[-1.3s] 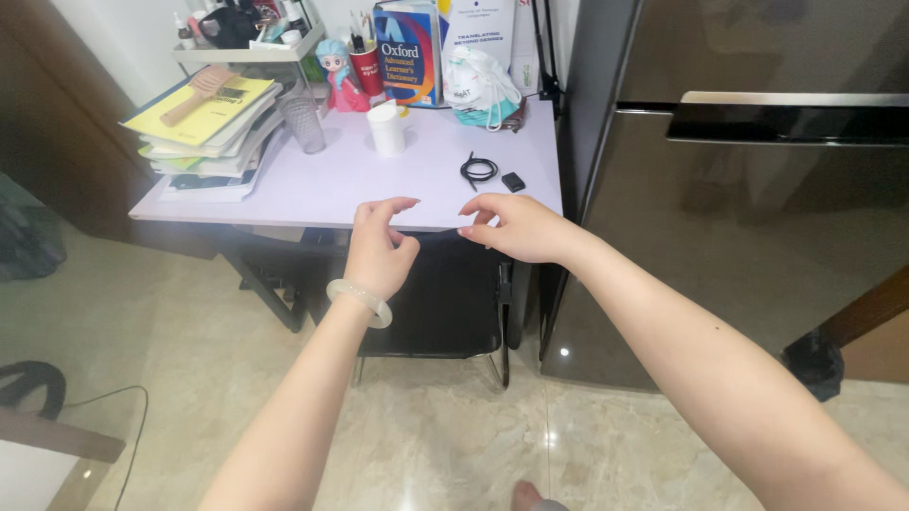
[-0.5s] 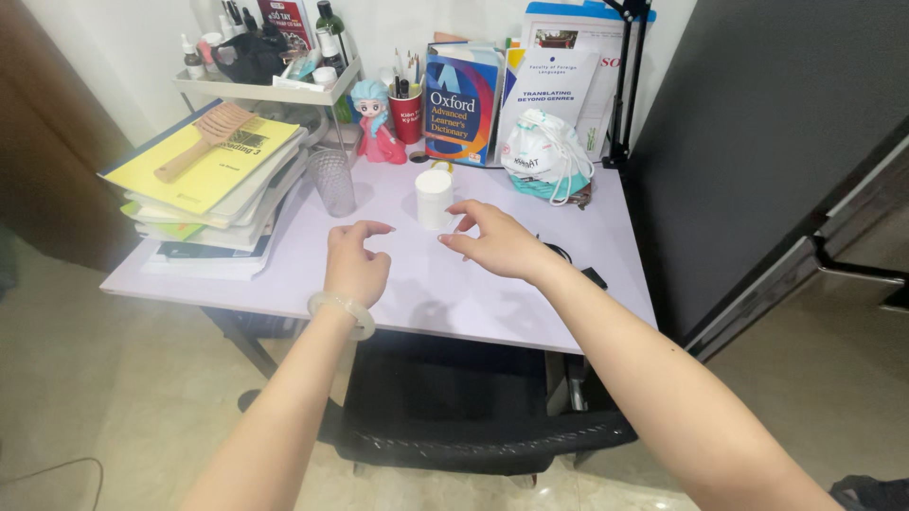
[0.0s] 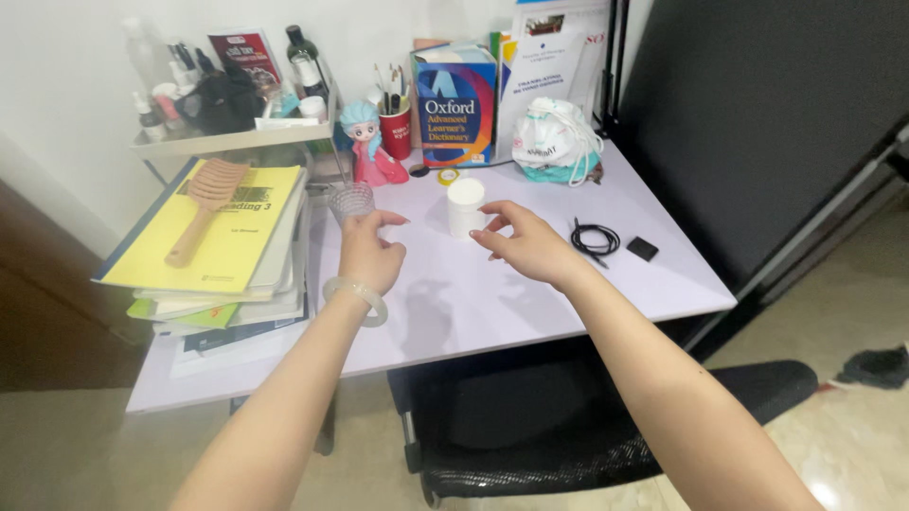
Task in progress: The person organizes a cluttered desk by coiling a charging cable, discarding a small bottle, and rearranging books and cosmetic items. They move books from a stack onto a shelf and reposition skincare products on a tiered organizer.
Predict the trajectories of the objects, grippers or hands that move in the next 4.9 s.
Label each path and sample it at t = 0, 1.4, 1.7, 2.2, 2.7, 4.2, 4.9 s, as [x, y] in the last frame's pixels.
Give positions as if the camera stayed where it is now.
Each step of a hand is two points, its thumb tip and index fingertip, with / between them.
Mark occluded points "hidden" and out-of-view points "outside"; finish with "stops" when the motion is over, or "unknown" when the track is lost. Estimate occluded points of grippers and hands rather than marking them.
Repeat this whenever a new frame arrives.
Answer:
black strap mount: [224, 99] [224, 99] [224, 99] [224, 99] [224, 99] [200, 110] [225, 104]
left hand: [394, 248]/[401, 224] [302, 189]/[309, 177] [276, 186]/[279, 164] [258, 198]/[241, 176] [259, 202]/[247, 175] [225, 162]/[219, 148] [187, 152]/[185, 141]
right hand: [473, 237]/[480, 210] [321, 184]/[344, 177] [286, 187]/[309, 183] [261, 194]/[281, 187] [248, 199]/[271, 195] [232, 137]/[211, 95] [247, 96]/[249, 85]

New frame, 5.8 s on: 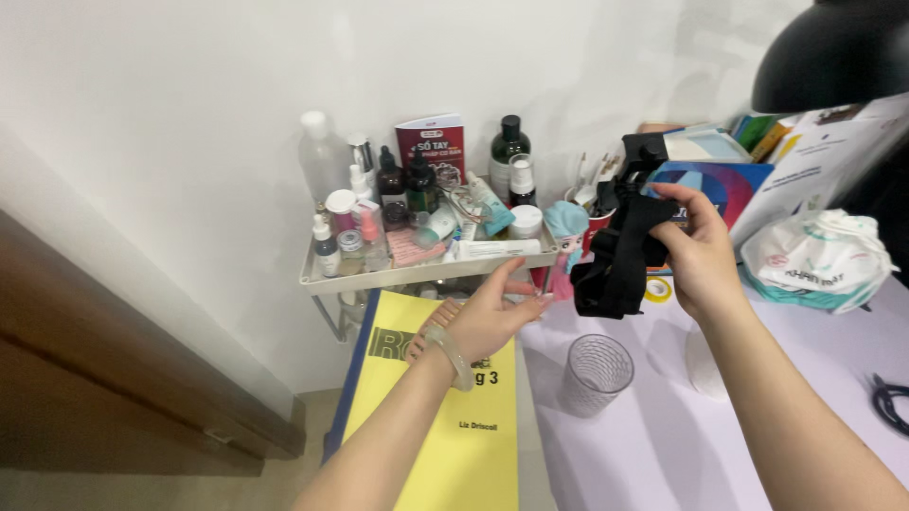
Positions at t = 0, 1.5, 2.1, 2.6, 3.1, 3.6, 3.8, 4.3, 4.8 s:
pink hairbrush: [430, 334] [430, 334] [430, 334] [438, 363] [548, 331] [695, 389] [691, 406] [688, 398] [694, 418]
black strap mount: [625, 241] [599, 341] stops
clear textured glass: [594, 373] [577, 391] [600, 455] [610, 411] [623, 451] [627, 412] [634, 399] [625, 356] [629, 361]
left hand: [546, 302]/[523, 256] [601, 441]/[554, 334] outside/[594, 394] [480, 374]/[418, 312] [570, 334]/[553, 314] [650, 432]/[582, 365] [638, 406]/[596, 374] [635, 368]/[576, 355] [475, 369]/[437, 336]
right hand: [653, 228]/[653, 188] [588, 351]/[564, 340] [614, 441]/[597, 413] [629, 394]/[610, 381] [582, 412]/[567, 337] [710, 428]/[721, 380] [710, 444]/[716, 392] [707, 436]/[712, 384] [678, 423]/[698, 381]

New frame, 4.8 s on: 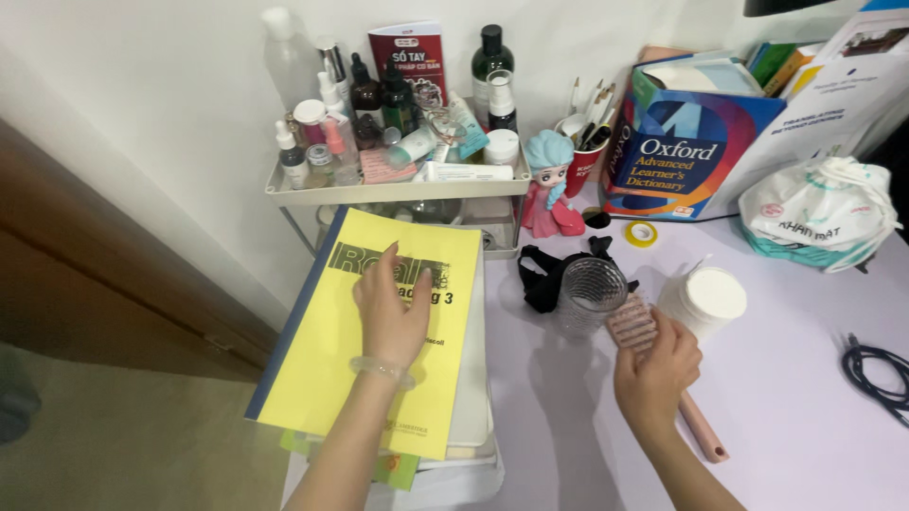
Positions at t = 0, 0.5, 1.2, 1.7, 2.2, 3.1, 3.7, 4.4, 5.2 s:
yellow Real Reading 3 book: [376, 326] [397, 322] [409, 285] [471, 290] [443, 308] [446, 311] [485, 317] [415, 340] [483, 396]
pink cartoon spiral notebook: hidden hidden hidden [360, 329] [333, 323] [275, 311] [400, 320] [475, 324] [480, 306]
grey Giao An notebook: hidden [355, 429] [355, 429] [355, 429] [355, 429] [355, 429] [355, 429] [305, 341] outside
left hand: [428, 281]/[395, 248] [343, 343]/[309, 301] [325, 298]/[346, 280] [351, 353]/[329, 321] [353, 362]/[339, 328] [199, 326]/[204, 314] [355, 356]/[350, 331] [370, 360]/[365, 353] [62, 282]/[109, 305]
right hand: [630, 352]/[655, 313] [446, 356]/[467, 316] [473, 308]/[483, 303] [538, 309]/[535, 304] [487, 321]/[504, 304] [499, 324]/[509, 309] [510, 317]/[503, 323] [498, 334]/[508, 338] [495, 317]/[506, 296]

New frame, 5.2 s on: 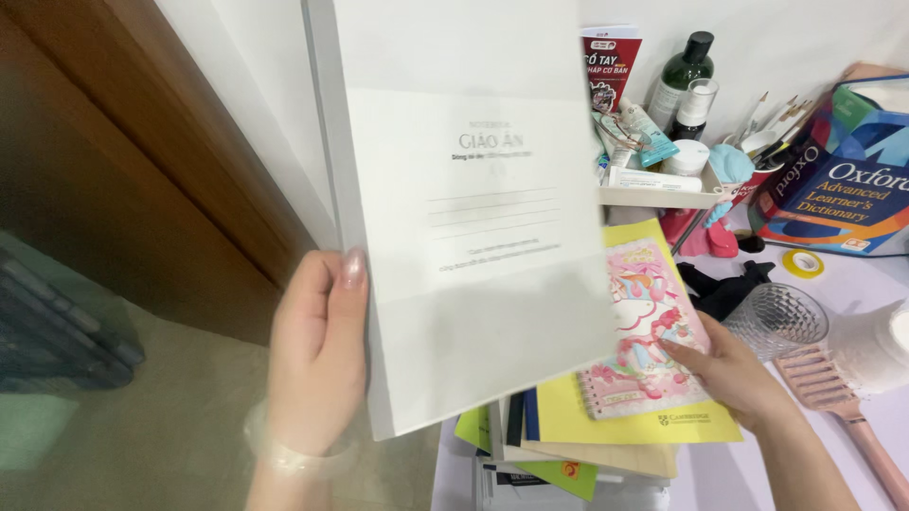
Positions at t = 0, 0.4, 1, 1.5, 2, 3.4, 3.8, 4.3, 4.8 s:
yellow Real Reading 3 book: [625, 423] [632, 450] [507, 345] [535, 349] [520, 356] hidden [597, 240] [606, 228] hidden
grey Giao An notebook: [469, 199] [589, 332] [603, 330] [619, 322] [617, 326] [618, 188] [661, 274] [659, 267] [770, 214]
cream notebook with apples: [611, 458] [611, 458] [611, 458] [537, 414] [480, 332] [654, 342] [689, 342] [664, 338] [805, 426]
light blue book with grey spine: [520, 275] [520, 275] [520, 275] [520, 275] [520, 275] [548, 221] [706, 228] [675, 219] hidden
left hand: [357, 266]/[376, 293] [504, 339]/[497, 362] [483, 346]/[501, 332] [531, 358]/[503, 327] [437, 338]/[434, 326] [571, 344]/[533, 288] [592, 333]/[506, 232] [570, 347]/[519, 257] [707, 400]/[631, 321]
right hand: [668, 345]/[669, 322] [657, 375]/[648, 341] [693, 360]/[671, 356] [677, 348]/[674, 340] [674, 354]/[677, 344] [680, 327]/[706, 318] [719, 327]/[728, 266] [670, 335]/[657, 315] [819, 379]/[809, 340]

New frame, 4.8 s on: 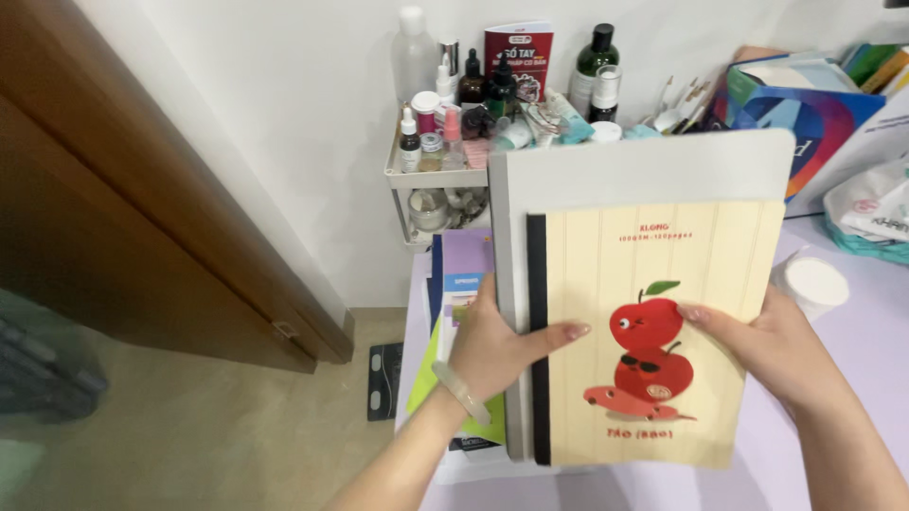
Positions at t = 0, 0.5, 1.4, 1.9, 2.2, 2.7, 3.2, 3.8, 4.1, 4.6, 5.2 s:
grey Giao An notebook: [632, 173] [713, 310] [695, 322] [639, 301] stops
cream notebook with apples: [646, 338] [721, 447] [714, 444] [691, 411] stops
light blue book with grey spine: hidden hidden [603, 347] [598, 413] stops
purple Spring notebook: [463, 284] [463, 284] [463, 284] [495, 305] [500, 307] [580, 263] [615, 269] [535, 298] [490, 361] [462, 361] [454, 345]
lime green book: [447, 386] [447, 386] [447, 386] [447, 386] [491, 397] [403, 333] [397, 282] [425, 354] [385, 413] [397, 396] [376, 332]
folded white paper: hidden hidden hidden hidden hidden [470, 239] [470, 239] [470, 239] [470, 239] [470, 239] [509, 259]
left hand: [580, 332]/[529, 278] [678, 431]/[628, 405] [657, 413]/[613, 382] [464, 339]/[428, 320] [475, 380]/[419, 348] [396, 334]/[402, 313] [388, 283]/[393, 260] [401, 339]/[409, 322] [414, 321]/[418, 311] [382, 331]/[345, 329] [395, 325]/[333, 313]
right hand: [695, 313]/[691, 283] [731, 410]/[734, 379] [715, 405]/[752, 400] [594, 341]/[593, 327] [535, 341]/[567, 299] [631, 287]/[633, 265] [678, 303]/[668, 280] [601, 303]/[590, 274] [569, 336]/[554, 309] [535, 350]/[527, 315] [570, 366]/[561, 296]

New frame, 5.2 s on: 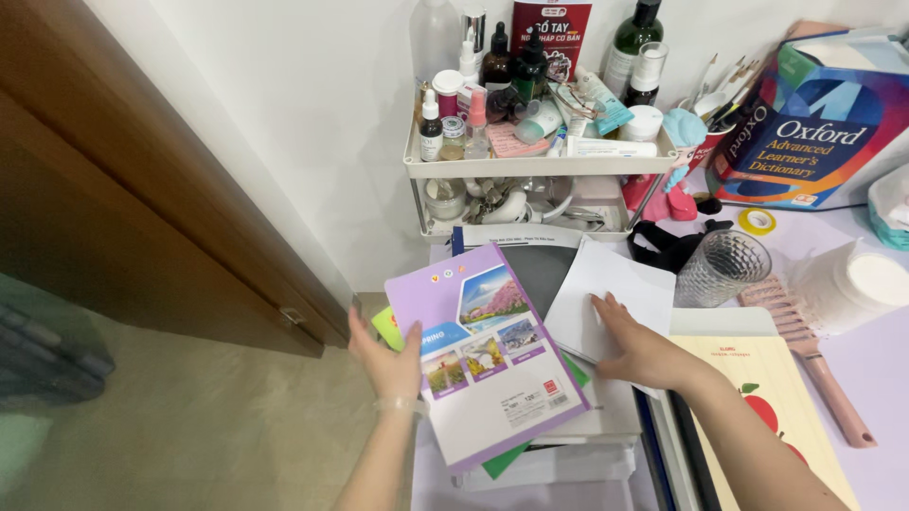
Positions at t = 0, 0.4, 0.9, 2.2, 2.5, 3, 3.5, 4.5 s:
purple Spring notebook: [486, 355] [500, 350] [551, 400] [551, 400] [551, 400] [524, 322] [503, 319] [513, 338]
lime green book: [398, 338] [416, 315] [575, 402] stops
folded white paper: [614, 301] [646, 226] [575, 254] [605, 329] [674, 348] [724, 283] [711, 298] [648, 298]
left hand: [416, 328]/[349, 315] [446, 324]/[426, 312] [557, 320]/[511, 277] [414, 299]/[429, 291] [586, 448]/[578, 361] [534, 397]/[519, 353] [424, 324]/[428, 330] [463, 324]/[470, 323]
right hand: [602, 371]/[591, 296] [695, 284]/[702, 247] [586, 350]/[580, 324] [617, 340]/[609, 320] [629, 320]/[608, 315] [720, 300]/[718, 282] [712, 303]/[708, 286] [665, 299]/[657, 281]

